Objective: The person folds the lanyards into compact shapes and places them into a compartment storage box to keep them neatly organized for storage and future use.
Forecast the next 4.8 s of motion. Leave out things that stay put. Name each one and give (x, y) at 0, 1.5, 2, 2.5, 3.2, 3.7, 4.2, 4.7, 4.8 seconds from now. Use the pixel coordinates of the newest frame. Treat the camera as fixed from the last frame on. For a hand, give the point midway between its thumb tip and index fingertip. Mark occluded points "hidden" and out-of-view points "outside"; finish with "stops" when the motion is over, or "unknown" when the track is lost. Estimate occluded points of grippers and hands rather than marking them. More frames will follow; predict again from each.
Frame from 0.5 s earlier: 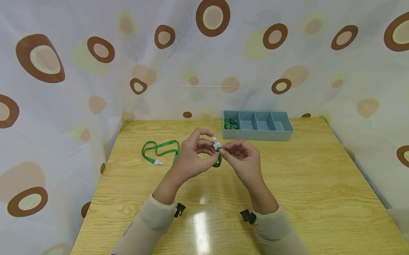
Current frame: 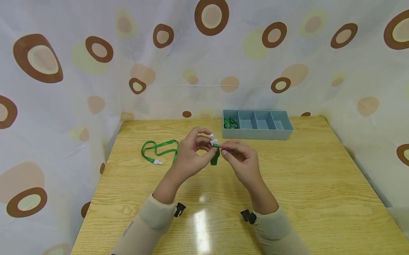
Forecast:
green lanyard with white clip: (215, 152) (213, 150) (213, 149) (211, 146) (213, 144) (215, 145) (217, 147) stops
left hand: (218, 141) (210, 134) (209, 134) (204, 131) (205, 132) (210, 141) (211, 147) stops
right hand: (226, 149) (223, 154) (224, 154) (223, 160) (231, 151) (236, 152) (239, 151) stops

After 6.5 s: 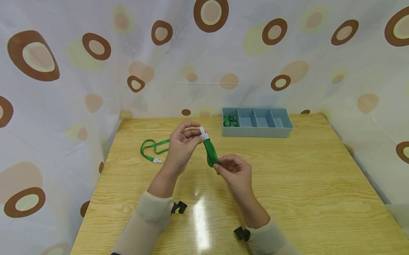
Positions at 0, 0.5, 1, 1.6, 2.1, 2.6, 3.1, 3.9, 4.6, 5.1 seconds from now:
green lanyard with white clip: (210, 149) (207, 148) (207, 148) (207, 151) (208, 151) (211, 151) (215, 154) (218, 155) (218, 156) (220, 157)
left hand: (207, 131) (205, 129) (205, 130) (206, 133) (207, 134) (211, 137) (216, 142) (220, 146) stops
right hand: (221, 162) (217, 165) (215, 167) (214, 167) (214, 171) (217, 163) (221, 154) (224, 152) stops

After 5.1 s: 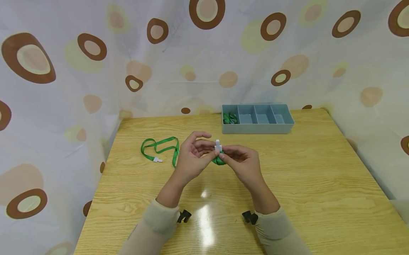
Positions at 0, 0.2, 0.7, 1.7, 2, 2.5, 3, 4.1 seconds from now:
green lanyard with white clip: (219, 156) (219, 157) (224, 154) (233, 154) (233, 155) (234, 155) (242, 145) (246, 114)
left hand: (219, 144) (220, 144) (222, 143) (226, 125) (231, 124) stops
right hand: (225, 151) (226, 152) (230, 150) (242, 151) (241, 151) (242, 152) (249, 142) (251, 112)

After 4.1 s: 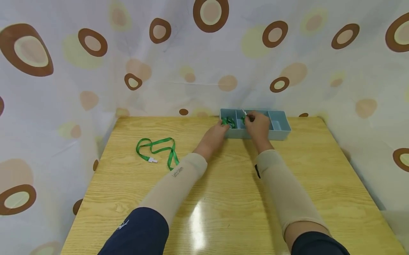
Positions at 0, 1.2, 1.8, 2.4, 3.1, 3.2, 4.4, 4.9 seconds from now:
green lanyard with white clip: (157, 150) (157, 150) (157, 150) (157, 150) (159, 152) (159, 152) (184, 161) (208, 168)
left hand: (230, 128) (231, 125) (209, 129) (168, 154) (161, 159) (162, 159) (201, 149) (222, 147)
right hand: (249, 117) (245, 143) (243, 152) (242, 155) (244, 155) (244, 155) (223, 151) (221, 149)

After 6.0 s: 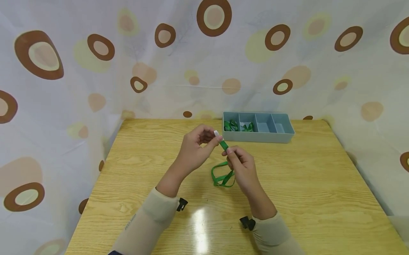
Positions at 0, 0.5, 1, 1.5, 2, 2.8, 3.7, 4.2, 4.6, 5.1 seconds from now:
green lanyard with white clip: (224, 167) (230, 161) (230, 149) (231, 151) (228, 154) (218, 150) (224, 147) (221, 155) (217, 166) (216, 169)
left hand: (224, 138) (211, 131) (200, 125) (191, 122) (182, 123) (164, 122) (164, 124) (173, 124) (189, 128) (209, 136)
right hand: (230, 152) (232, 155) (241, 153) (249, 159) (259, 171) (280, 176) (293, 167) (284, 162) (264, 156) (238, 152)

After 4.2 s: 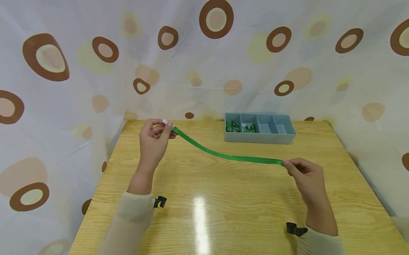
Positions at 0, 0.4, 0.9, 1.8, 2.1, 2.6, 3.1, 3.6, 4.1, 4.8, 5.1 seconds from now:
green lanyard with white clip: (223, 156) (219, 166) (218, 169) (225, 158) (224, 159) (224, 160) (221, 163) (214, 153) (207, 146) (209, 140) (210, 140)
left hand: (176, 125) (191, 129) (212, 136) (225, 147) (226, 148) (228, 149) (225, 145) (216, 134) (198, 125) (187, 123) (187, 125)
right hand: (286, 162) (266, 156) (240, 153) (231, 150) (234, 150) (231, 149) (232, 151) (223, 164) (228, 162) (243, 157) (245, 157)

